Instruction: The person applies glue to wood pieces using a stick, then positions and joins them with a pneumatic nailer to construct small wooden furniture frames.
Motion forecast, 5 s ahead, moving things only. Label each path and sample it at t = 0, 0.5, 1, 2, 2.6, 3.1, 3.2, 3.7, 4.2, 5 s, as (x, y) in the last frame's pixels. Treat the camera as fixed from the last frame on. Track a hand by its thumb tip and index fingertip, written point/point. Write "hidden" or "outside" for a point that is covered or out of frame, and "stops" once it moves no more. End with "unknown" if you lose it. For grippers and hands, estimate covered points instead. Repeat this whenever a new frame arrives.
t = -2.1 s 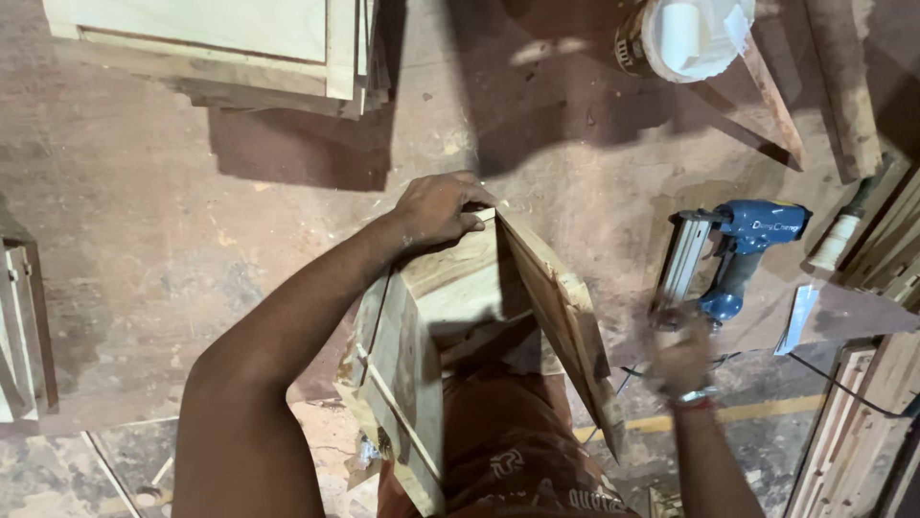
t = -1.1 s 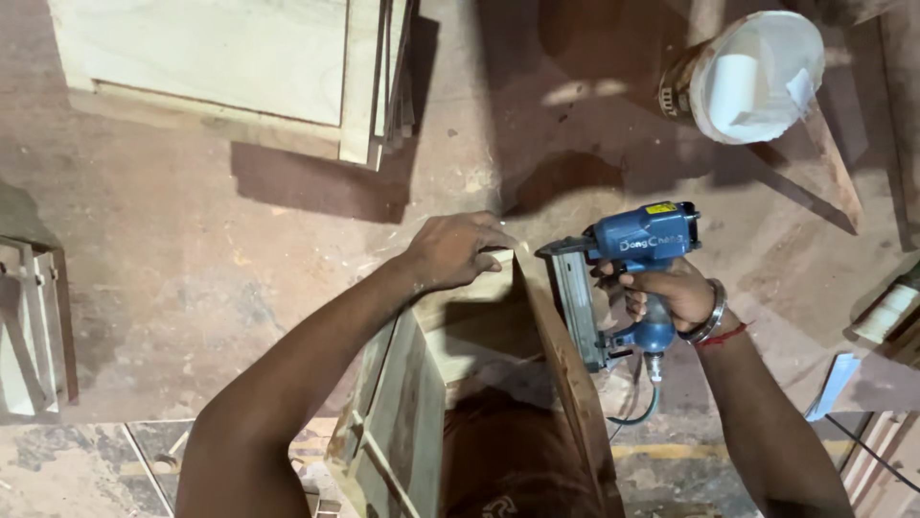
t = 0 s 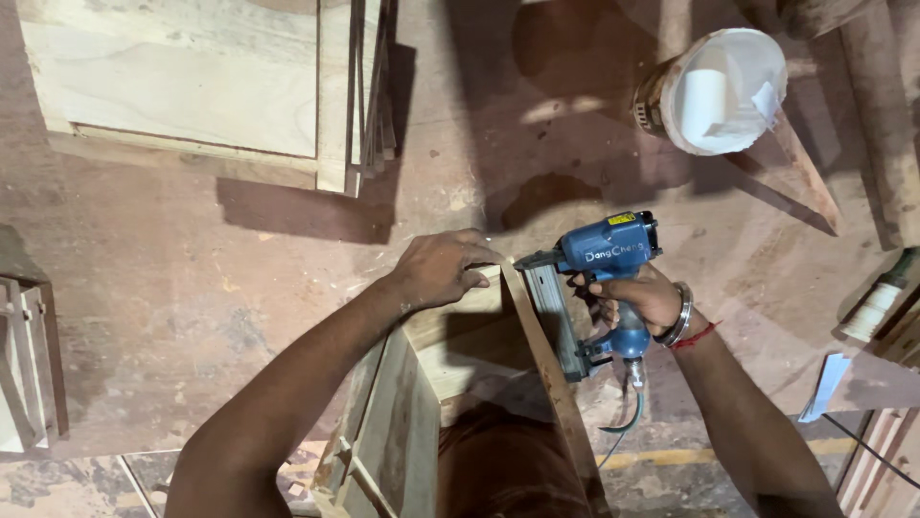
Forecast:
blue pneumatic nail gun: (595, 276) (629, 282) (684, 352) (646, 394) (638, 373) (640, 376) (639, 378) (641, 373) (611, 365) (618, 354)
three-sided wooden drawer frame: (463, 371) (471, 373) (478, 363) (447, 343) (457, 334) (455, 332) (454, 334) (450, 332) (418, 359) (414, 366)
left hand: (487, 286)/(503, 263) (487, 286)/(500, 258) (490, 281)/(500, 255) (494, 329)/(466, 306) (493, 314)/(467, 293) (491, 309)/(469, 288) (490, 310)/(468, 291) (490, 310)/(465, 291) (480, 316)/(458, 295) (459, 317)/(452, 296)
right hand: (596, 289)/(579, 280) (626, 293)/(612, 284) (668, 353)/(663, 354) (635, 387)/(619, 379) (626, 366)/(635, 380) (624, 369)/(627, 376) (621, 370)/(627, 378) (633, 362)/(616, 363) (605, 359)/(597, 362) (613, 345)/(606, 351)

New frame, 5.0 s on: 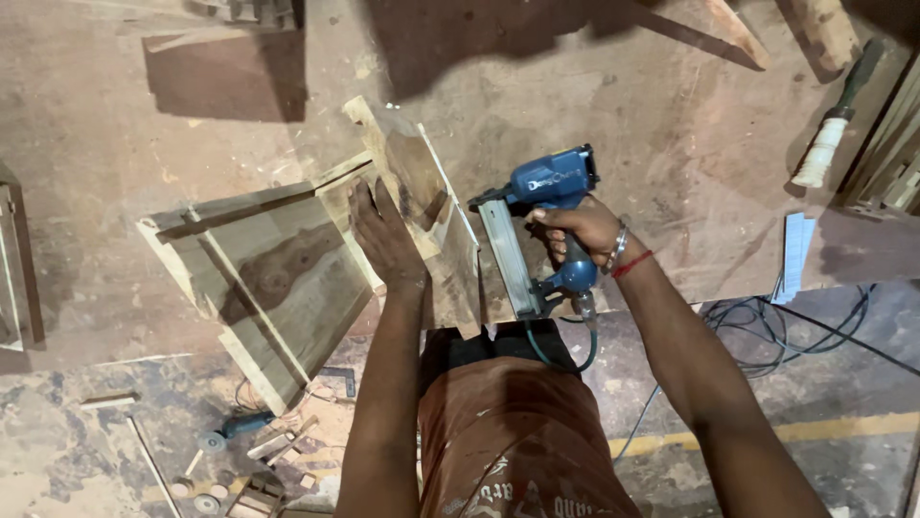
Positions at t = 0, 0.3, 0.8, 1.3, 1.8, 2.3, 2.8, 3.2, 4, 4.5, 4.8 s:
blue pneumatic nail gun: (540, 216) (532, 205) (542, 200) (531, 174) (525, 175) (519, 162) (522, 157) (512, 152) (631, 175) (708, 159) (708, 159)
three-sided wooden drawer frame: (348, 252) (345, 250) (349, 251) (352, 252) (349, 251) (349, 256) (346, 257) (346, 257) (380, 236) (405, 217) (438, 187)
left hand: (392, 207)/(376, 179) (391, 209)/(377, 180) (390, 213)/(376, 182) (388, 211)/(375, 181) (386, 214)/(372, 183) (390, 218)/(374, 185) (403, 217)/(368, 190) (399, 213)/(367, 186) (410, 207)/(377, 180) (398, 217)/(376, 193) (417, 316)/(412, 300)
right hand: (538, 211)/(533, 221) (528, 207)/(527, 213) (531, 199)/(543, 210) (529, 171)/(524, 179) (521, 177)/(537, 189) (514, 161)/(529, 177) (515, 157)/(518, 167) (507, 149)/(511, 164) (630, 161)/(614, 164) (590, 241)/(612, 211) (505, 240)/(500, 219)

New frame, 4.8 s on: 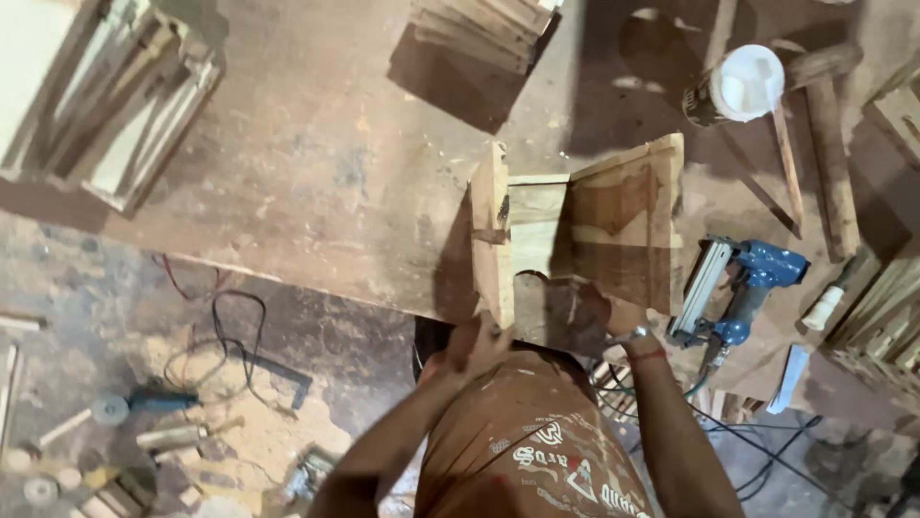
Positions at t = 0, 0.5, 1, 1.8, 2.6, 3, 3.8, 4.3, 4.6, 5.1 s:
three-sided wooden drawer frame: (553, 233) (517, 237) (550, 234) (559, 213) (550, 263) (545, 264) (612, 258) (606, 252) (575, 242) (521, 242)
left hand: (509, 328)/(502, 316) (460, 241)/(437, 215) (504, 179)/(487, 95) (532, 147)/(521, 75) (505, 266)/(463, 197) (497, 288)/(496, 255) (524, 287)/(566, 213) (532, 289)/(592, 239) (483, 283)/(502, 223) (480, 138)/(474, 75)
right hand: (585, 291)/(582, 275) (589, 246)/(608, 236) (654, 193)/(645, 191) (591, 290)/(616, 256) (612, 297)/(613, 261) (598, 295)/(606, 260) (716, 285)/(786, 251) (647, 291)/(662, 229) (633, 278)/(637, 221) (605, 239)/(589, 211)

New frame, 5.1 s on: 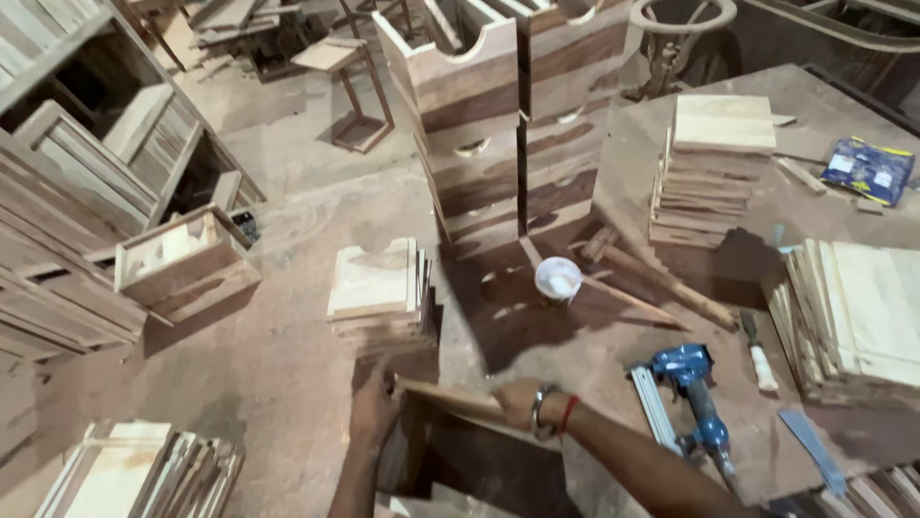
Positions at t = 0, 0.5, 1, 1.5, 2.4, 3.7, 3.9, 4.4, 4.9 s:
three-sided wooden drawer frame: (457, 439) (462, 391) (432, 370) (433, 372) (433, 372) (433, 372) (433, 372) (459, 412) (457, 384)
left hand: (401, 384)/(385, 355) (421, 357)/(407, 330) (411, 349)/(395, 332) (408, 277)/(392, 264) (449, 67)/(440, 64) (469, 59)/(445, 36) (437, 202)/(413, 165) (438, 406)/(408, 392) (463, 417)/(427, 393)
right hand: (510, 410)/(497, 399) (515, 408)/(499, 388) (485, 398)/(469, 386) (563, 230)/(550, 223) (539, 43)/(544, 44) (572, 27)/(571, 20) (607, 165)/(596, 154) (563, 412)/(536, 392) (563, 413)/(539, 384)

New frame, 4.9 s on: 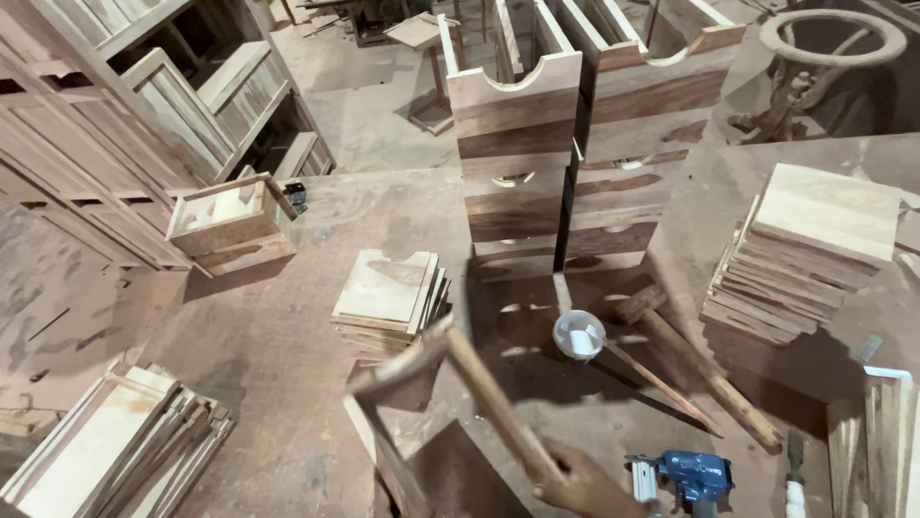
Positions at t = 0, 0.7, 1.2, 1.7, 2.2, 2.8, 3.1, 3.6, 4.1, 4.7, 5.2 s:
three-sided wooden drawer frame: (438, 424) (651, 38) outside outside outside outside outside outside hidden hidden hidden
left hand: (423, 478)/(396, 437) (608, 153)/(507, 27) outside outside outside (526, 60)/outside (521, 57)/outside (531, 69)/outside (456, 462)/(443, 443) outside outside
right hand: (540, 495)/(525, 449) (715, 91)/(752, 61) outside outside unknown

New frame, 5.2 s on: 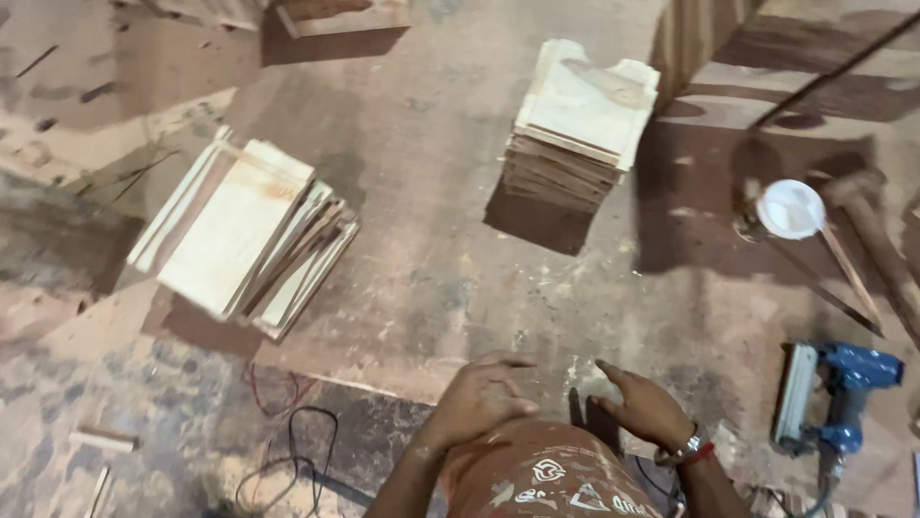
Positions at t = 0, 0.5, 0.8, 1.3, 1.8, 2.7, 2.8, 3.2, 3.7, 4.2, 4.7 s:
notched wooden panel with dark grain streak: (586, 101) (586, 101) (586, 101) (593, 107) (653, 332) (659, 356) (660, 358) (685, 364) (664, 359) (658, 368) (638, 358)
left hand: (535, 415)/(526, 409) (546, 343)/(539, 332) (603, 225)/(602, 196) (600, 169)/(601, 161) (622, 342)/(623, 321) (592, 391)/(599, 366) (584, 395)/(588, 367) (569, 384)/(569, 362) (577, 400)/(575, 377) (610, 393)/(606, 372) (657, 401)/(643, 379)
right hand: (598, 403)/(598, 361) (603, 429)/(611, 395) (625, 446)/(637, 414) (621, 435)/(629, 409) (647, 409)/(655, 383) (690, 403)/(695, 389) (698, 406)/(706, 390) (737, 370)/(738, 358) (725, 375)/(729, 362) (870, 504)/(870, 494) outside

